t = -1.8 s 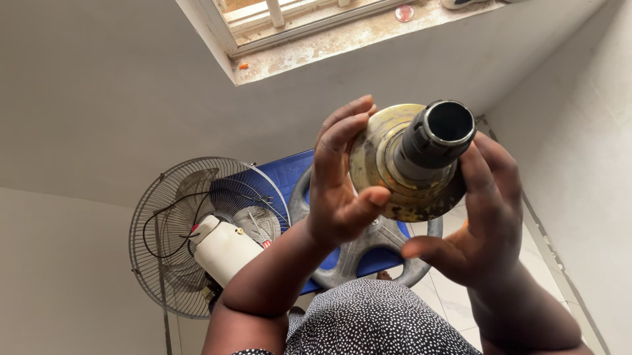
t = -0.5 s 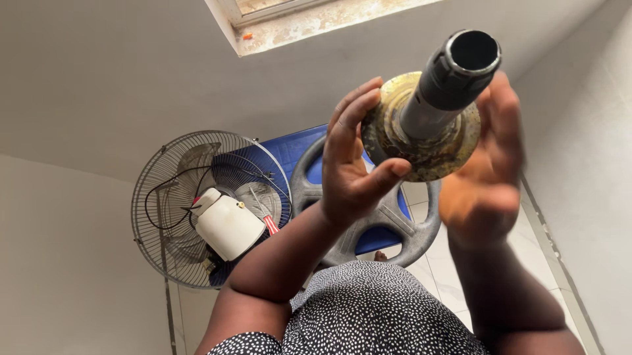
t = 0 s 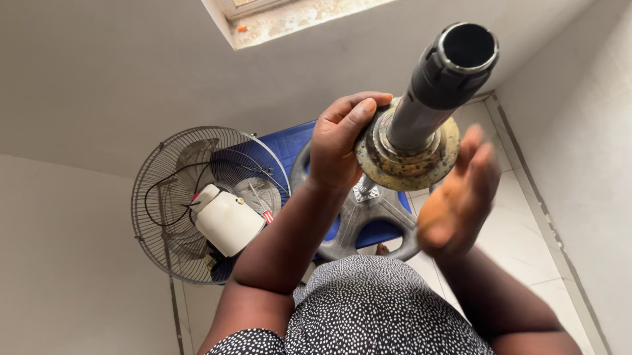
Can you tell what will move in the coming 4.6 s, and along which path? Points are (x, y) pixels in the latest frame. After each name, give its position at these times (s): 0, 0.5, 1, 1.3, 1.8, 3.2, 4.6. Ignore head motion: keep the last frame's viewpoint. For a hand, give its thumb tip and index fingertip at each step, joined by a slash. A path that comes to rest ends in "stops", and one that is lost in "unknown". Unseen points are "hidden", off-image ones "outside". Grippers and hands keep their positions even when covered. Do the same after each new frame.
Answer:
tarnished brass-coloured collar: (405, 158) (393, 152) (409, 148) (392, 144) (397, 144) (365, 148) (362, 160)
left hand: (363, 102)/(383, 98) (363, 181)/(345, 108) (367, 119)/(386, 89) (334, 113)/(351, 84) (370, 148)/(373, 105) (342, 118)/(348, 113) (338, 139)/(345, 133)
right hand: (442, 238)/(482, 141) (430, 230)/(460, 139) (478, 203)/(499, 105) (431, 176)/(425, 112) (418, 233)/(446, 158) (366, 184)/(393, 140) (392, 155)/(380, 158)

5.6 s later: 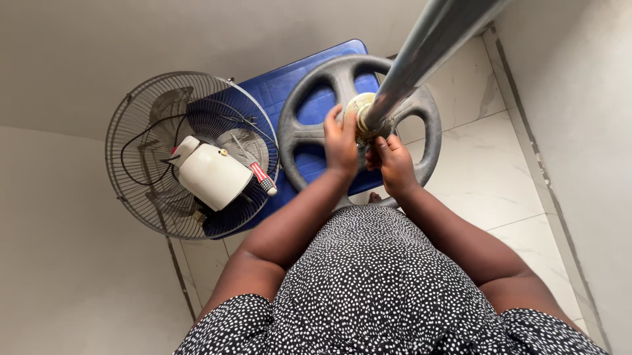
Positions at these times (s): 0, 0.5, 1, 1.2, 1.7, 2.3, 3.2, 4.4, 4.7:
tarnished brass-coloured collar: (365, 118) (363, 133) (360, 135) (361, 139) (356, 135) (360, 131) (353, 129) (363, 131) (358, 127)
left hand: (352, 117)/(346, 106) (353, 126)/(355, 111) (354, 136)/(352, 121) (351, 132)/(356, 119) (346, 127)/(350, 121) (356, 135)/(347, 124) (351, 151)/(345, 129) (369, 136)/(366, 126) (367, 136)/(365, 127)
right hand: (380, 140)/(371, 142) (382, 123)/(379, 116) (377, 146)/(381, 133) (379, 132)/(377, 121) (382, 130)/(379, 128) (383, 133)/(377, 135) (363, 146)/(362, 127) (367, 170)/(370, 149) (362, 154)/(367, 124)

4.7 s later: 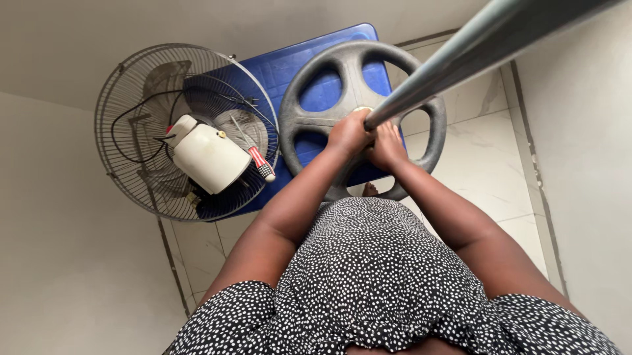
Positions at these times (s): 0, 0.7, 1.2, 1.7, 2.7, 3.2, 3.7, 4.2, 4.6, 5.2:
tarnished brass-coloured collar: (365, 120) (367, 118) (367, 118) (370, 119) (372, 119) (368, 127) (368, 127) (368, 127) (368, 127) (372, 138)
grey fan stand with wheel-shaped base: (371, 122) (371, 122) (371, 122) (371, 122) (371, 122) (371, 122) (371, 122) (371, 122) (352, 133) (367, 141)
left hand: (374, 130)/(371, 119) (376, 127)/(373, 115) (377, 125)/(373, 116) (375, 122)/(371, 115) (374, 135)/(364, 111) (334, 173)/(318, 152) (318, 179)/(301, 160) (315, 180)/(301, 159) (305, 186)/(293, 163) (297, 186)/(286, 161)
right hand: (366, 147)/(373, 117) (364, 148)/(373, 115) (368, 143)/(375, 114) (358, 173)/(364, 132) (379, 156)/(398, 128) (364, 172)/(371, 149) (347, 164)/(347, 144) (382, 133)/(408, 115) (377, 95)/(402, 84) (414, 107)/(431, 101)

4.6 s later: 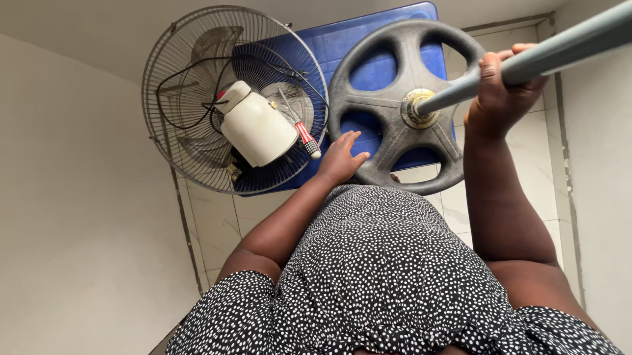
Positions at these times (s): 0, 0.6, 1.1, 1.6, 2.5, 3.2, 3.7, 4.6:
tarnished brass-coloured collar: (420, 108) (436, 119) (438, 120) (438, 128) hidden hidden outside outside
grey fan stand with wheel-shaped base: (425, 107) (440, 118) (443, 121) (443, 129) (552, 198) outside outside outside
left hand: (368, 155)/(356, 131) (358, 154)/(349, 129) (357, 154)/(352, 127) (360, 146)/(354, 121) outside outside outside outside
right hand: (488, 58)/(519, 49) (522, 77)/(545, 70) (531, 79)/(559, 74) (542, 95)/(565, 96) outside outside outside outside

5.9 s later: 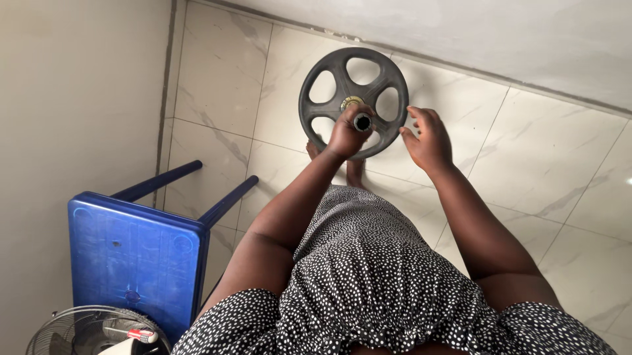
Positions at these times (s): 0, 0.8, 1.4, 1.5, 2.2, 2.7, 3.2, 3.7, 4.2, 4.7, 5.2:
tarnished brass-coloured collar: (351, 104) (359, 108) (356, 115) (353, 114) (340, 133) (340, 131) (329, 136) (349, 140) (323, 133) (275, 129) (247, 131)
grey fan stand with wheel-shaped base: (354, 105) (361, 108) (356, 114) (351, 116) (338, 134) (334, 133) (321, 139) (340, 144) (315, 138) (271, 133) (244, 133)
left hand: (374, 127)/(371, 114) (375, 133)/(369, 117) (340, 108)/(331, 107) (320, 99)/(315, 102) (259, 125)/(255, 127) (142, 177)/(167, 165) (60, 218)/(94, 201) (128, 205)/(128, 203) (215, 178)/(211, 166) (236, 134)/(227, 134) (219, 142)/(212, 144)
right hand: (401, 130)/(410, 108) (373, 148)/(378, 132) (378, 151)/(389, 136) (385, 152)/(397, 139) (386, 156)/(412, 144) (417, 141)/(424, 145) (418, 135)/(419, 130) (445, 127)/(443, 110) (433, 131)/(430, 116) (336, 125)/(355, 104) (328, 140)/(339, 133)

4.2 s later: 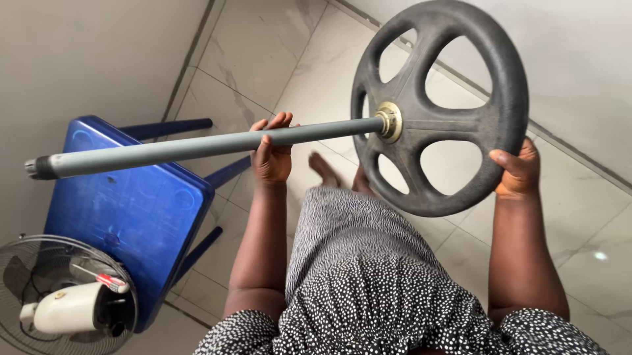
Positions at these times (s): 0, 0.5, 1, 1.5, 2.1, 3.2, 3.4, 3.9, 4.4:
tarnished brass-coloured collar: (389, 122) (322, 101) (290, 94) (291, 92) (293, 93) (290, 73) (292, 94) (288, 110) (286, 109)
grey fan stand with wheel-shaped base: (379, 124) (317, 103) (287, 96) (288, 94) (291, 95) (285, 75) (286, 96) (283, 110) (281, 109)
shiny metal tube: (361, 83) (361, 83) (361, 83) (361, 83) (355, 85) (373, 1) (340, 28) (333, 63) (348, 63)
left hand: (266, 135)/(264, 121) (288, 95)/(280, 92) (259, 97)/(252, 97) (247, 105)/(244, 104) (245, 108)/(245, 109) (231, 75)/(226, 77) (240, 81)/(236, 85) (239, 94)/(232, 97) (212, 87)/(213, 92)
right hand: (497, 154)/(498, 137) (379, 115)/(405, 100) (359, 128)/(371, 124) (360, 140)/(359, 138) (360, 131)/(363, 132) (375, 89)/(378, 85) (360, 94)/(350, 84) (353, 59)/(335, 71) (375, 96)/(359, 95)

